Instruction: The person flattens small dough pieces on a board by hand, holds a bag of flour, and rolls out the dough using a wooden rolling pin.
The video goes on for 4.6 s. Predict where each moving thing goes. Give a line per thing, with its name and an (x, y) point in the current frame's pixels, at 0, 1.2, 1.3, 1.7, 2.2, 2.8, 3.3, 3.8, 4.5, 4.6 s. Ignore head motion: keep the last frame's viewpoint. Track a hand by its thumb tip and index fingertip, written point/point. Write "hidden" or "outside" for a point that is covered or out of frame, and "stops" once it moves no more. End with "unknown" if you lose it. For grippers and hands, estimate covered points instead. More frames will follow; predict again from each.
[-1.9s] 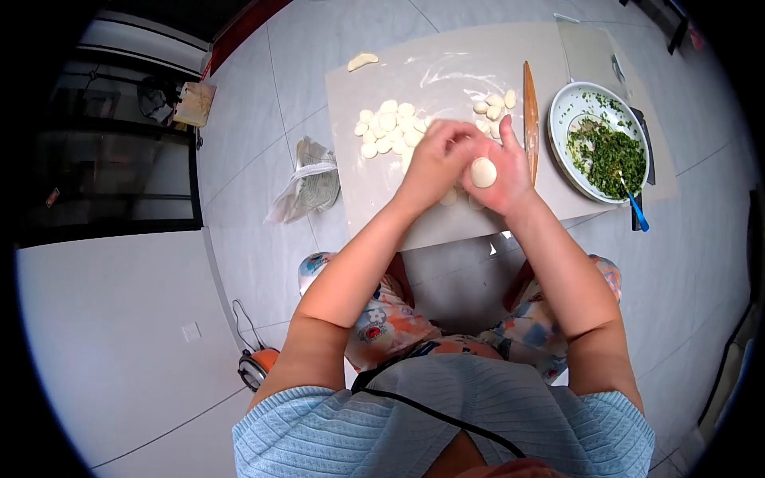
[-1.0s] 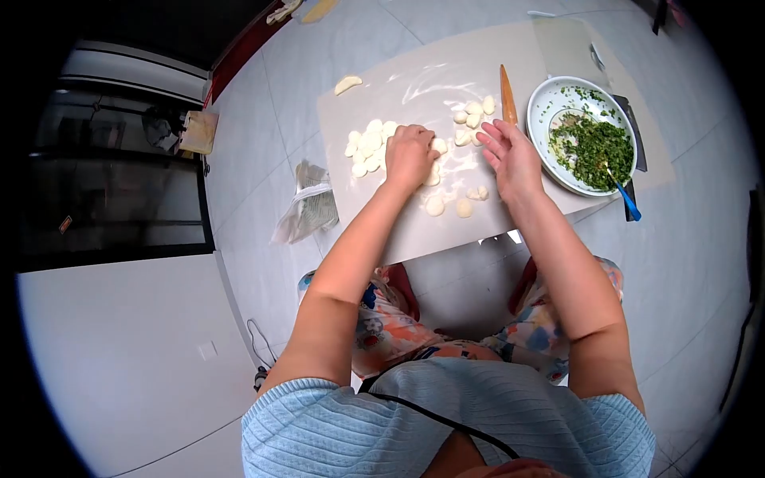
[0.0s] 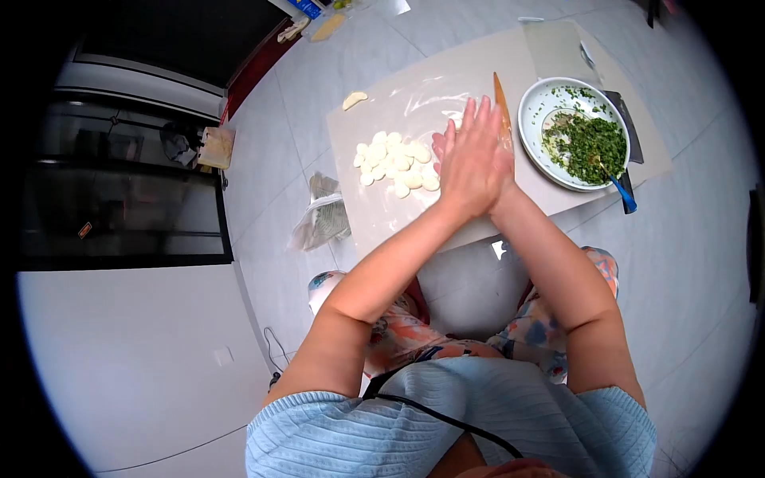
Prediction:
small white dough piece: hidden (446, 179) (430, 166) (426, 170) (432, 177) (416, 169) hidden hidden hidden hidden
left hand: (494, 144)/(482, 102) (443, 175)/(448, 166) (431, 167)/(434, 156) (431, 176)/(428, 161) (440, 181)/(443, 178) (420, 167)/(422, 151) (469, 174)/(458, 129) (467, 182)/(447, 132) (449, 163)/(433, 125) (465, 177)/(444, 128)
right hand: (486, 119)/(451, 110) (455, 135)/(451, 142) (447, 143)/(440, 145) (428, 170)/(432, 165) (440, 166)/(449, 164) (460, 163)/(450, 174) (444, 151)/(415, 157) (415, 174)/(406, 148) (427, 156)/(407, 152) (433, 148)/(411, 145)

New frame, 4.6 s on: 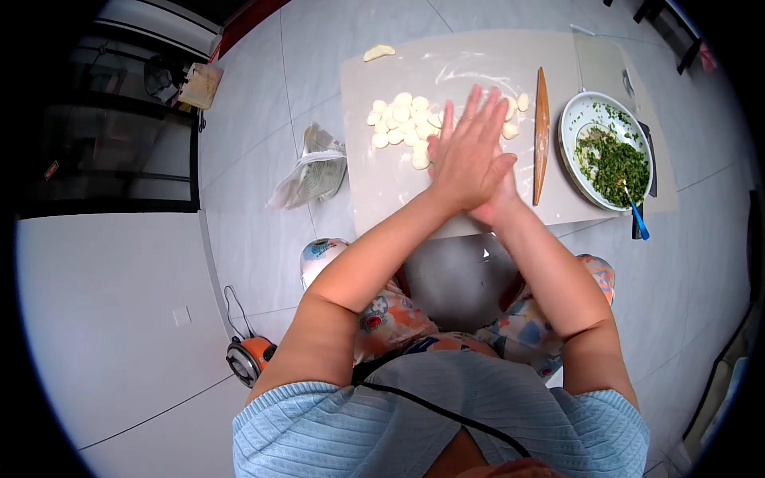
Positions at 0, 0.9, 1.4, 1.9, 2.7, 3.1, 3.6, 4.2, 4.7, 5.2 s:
small white dough piece: (396, 136) (396, 136) (395, 136) (394, 136) hidden hidden hidden (490, 157) (457, 145) (465, 153)
left hand: (528, 171)/(513, 111) (494, 169)/(498, 152) (432, 126)/(432, 122) (398, 140)/(392, 135) (483, 143)/(478, 123) (523, 159)/(516, 108) (519, 147)/(500, 97) (492, 166)/(489, 139) (471, 157)/(464, 132) (472, 158)/(473, 147)
right hand: (488, 128)/(454, 116) (521, 116)/(484, 126) (531, 119)/(508, 117) (524, 123)/(501, 121) (477, 131)/(445, 129) (501, 131)/(466, 113) (518, 121)/(477, 104) (519, 114)/(475, 118) (474, 146)/(468, 143) (472, 150)/(473, 147)

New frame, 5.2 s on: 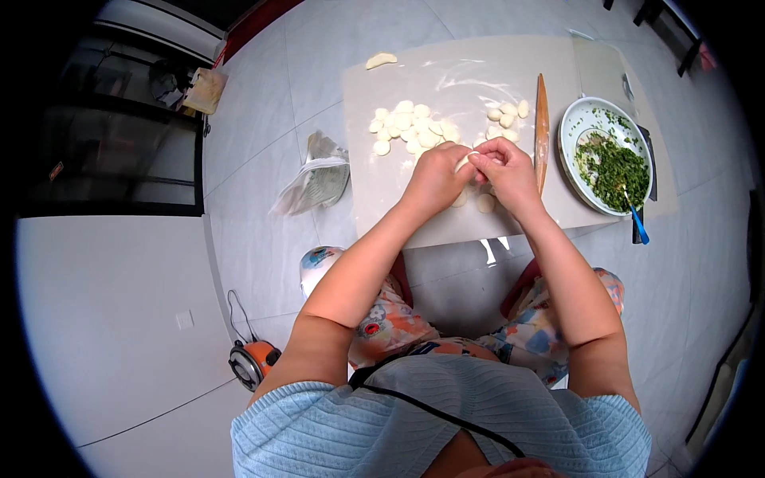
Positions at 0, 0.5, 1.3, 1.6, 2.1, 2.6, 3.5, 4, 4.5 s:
small white dough piece: (465, 160) (438, 136) hidden hidden (482, 179) hidden hidden hidden hidden
small white dough piece: (482, 145) (482, 145) (482, 145) (482, 145) (482, 145) (482, 145) (482, 145) (482, 145) (508, 151)
left hand: (472, 165)/(473, 154) (445, 139)/(446, 126) (514, 170)/(513, 120) (515, 163)/(499, 109) (475, 121)/(482, 98) (516, 171)/(511, 128) (443, 161)/(444, 152) (474, 146)/(473, 125) (521, 164)/(512, 151)
right hand: (472, 158)/(473, 154) (507, 169)/(503, 166) (500, 137)/(457, 125) (500, 129)/(457, 123) (507, 131)/(451, 131) (478, 149)/(452, 133) (505, 132)/(480, 145) (576, 123)/(550, 117) (554, 138)/(520, 136)

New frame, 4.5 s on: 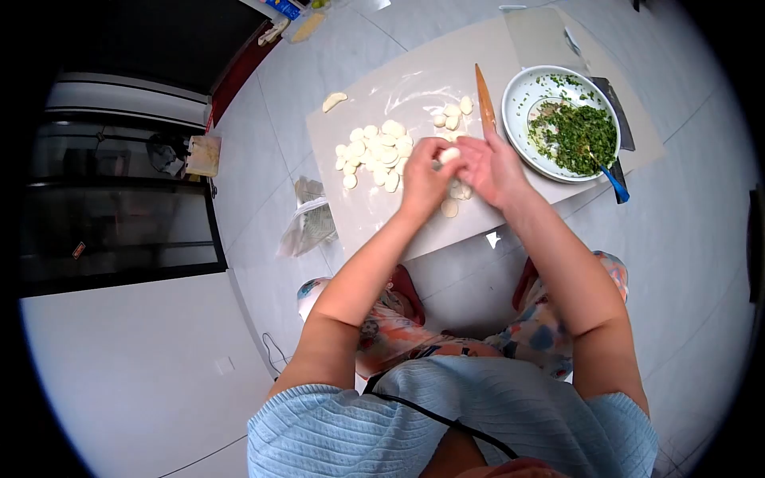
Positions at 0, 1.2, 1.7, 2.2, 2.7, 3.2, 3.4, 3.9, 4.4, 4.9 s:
small white dough piece: (449, 155) hidden (452, 172) hidden hidden hidden hidden hidden hidden hidden
small white dough piece: hidden hidden hidden (442, 142) hidden hidden hidden (468, 135) (465, 153) (452, 142)
left hand: (459, 165)/(447, 156) (481, 146)/(462, 96) (455, 184)/(444, 169) (437, 154)/(433, 140) (465, 151)/(461, 137) (483, 155)/(470, 109) (476, 144)/(461, 98) (426, 127)/(417, 110) (451, 187)/(452, 181) (442, 177)/(440, 168)
right hand: (485, 129)/(453, 138) (485, 118)/(440, 113) (465, 123)/(437, 139) (487, 123)/(473, 126) (464, 132)/(439, 134) (467, 120)/(431, 114) (472, 112)/(435, 103) (496, 92)/(449, 98) (460, 136)/(458, 133) (434, 151)/(420, 150)

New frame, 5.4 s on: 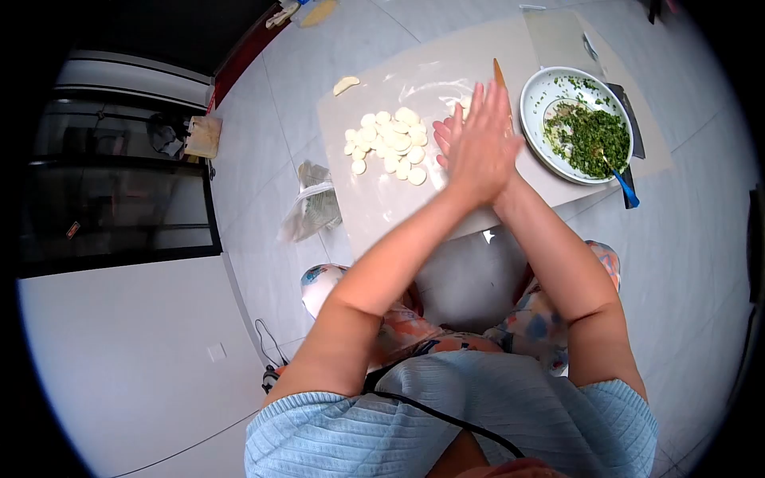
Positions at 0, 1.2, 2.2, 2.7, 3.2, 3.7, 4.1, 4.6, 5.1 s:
wooden rolling pin: (501, 81) (501, 81) (501, 81) (501, 81) (501, 81) (497, 124) stops
tiny white dough piece: hidden (518, 144) hidden hidden (477, 155) (431, 183) hidden hidden hidden
small white dough piece: hidden (485, 165) hidden hidden hidden hidden (446, 171) (434, 170) (433, 179)
left hand: (497, 139)/(488, 94) (472, 166)/(469, 164) (516, 149)/(491, 89) (499, 133)/(463, 82) (473, 155)/(471, 137) (434, 185)/(438, 178) (436, 185)/(430, 164) (444, 180)/(438, 155) (444, 183)/(444, 181)
right hand: (487, 106)/(450, 108) (535, 103)/(492, 99) (502, 114)/(456, 103) (493, 112)/(446, 110) (494, 105)/(456, 117) (481, 174)/(479, 163) (458, 166)/(452, 163) (444, 169)/(447, 167) (444, 169)/(447, 170)

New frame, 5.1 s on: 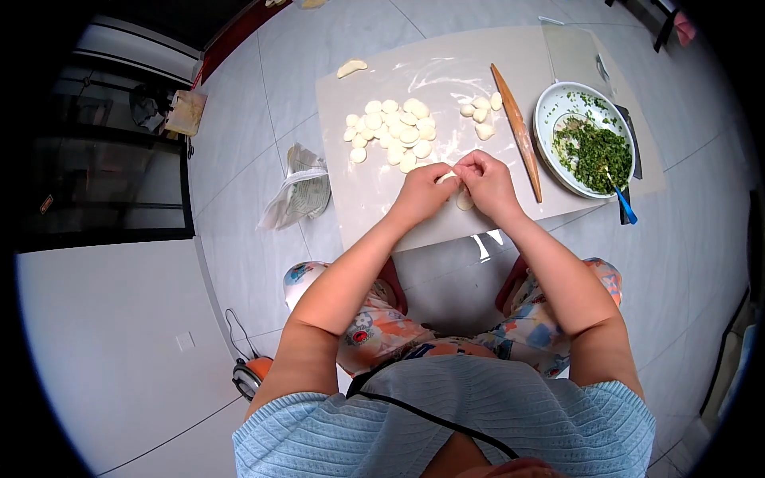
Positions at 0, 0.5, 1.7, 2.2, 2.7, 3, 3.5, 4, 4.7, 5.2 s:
small white dough piece: (447, 176) (426, 166) hidden (429, 170) (425, 166) (422, 163) (419, 160) (443, 158) hidden hidden
left hand: (457, 181)/(455, 179) (427, 157)/(434, 145) (483, 157)/(453, 105) (397, 111)/(420, 95) (483, 168)/(469, 116) (476, 133)/(450, 102) (392, 110)/(405, 116) (438, 139)/(449, 147) (459, 139)/(463, 130) (482, 127)/(485, 122)
right hand: (457, 167)/(459, 168) (471, 154)/(467, 153) (458, 129)/(419, 123) (463, 122)/(405, 131) (476, 146)/(458, 117) (470, 125)/(424, 127) (422, 164)/(417, 151) (445, 152)/(442, 145) (541, 119)/(528, 109) (519, 130)/(512, 124)

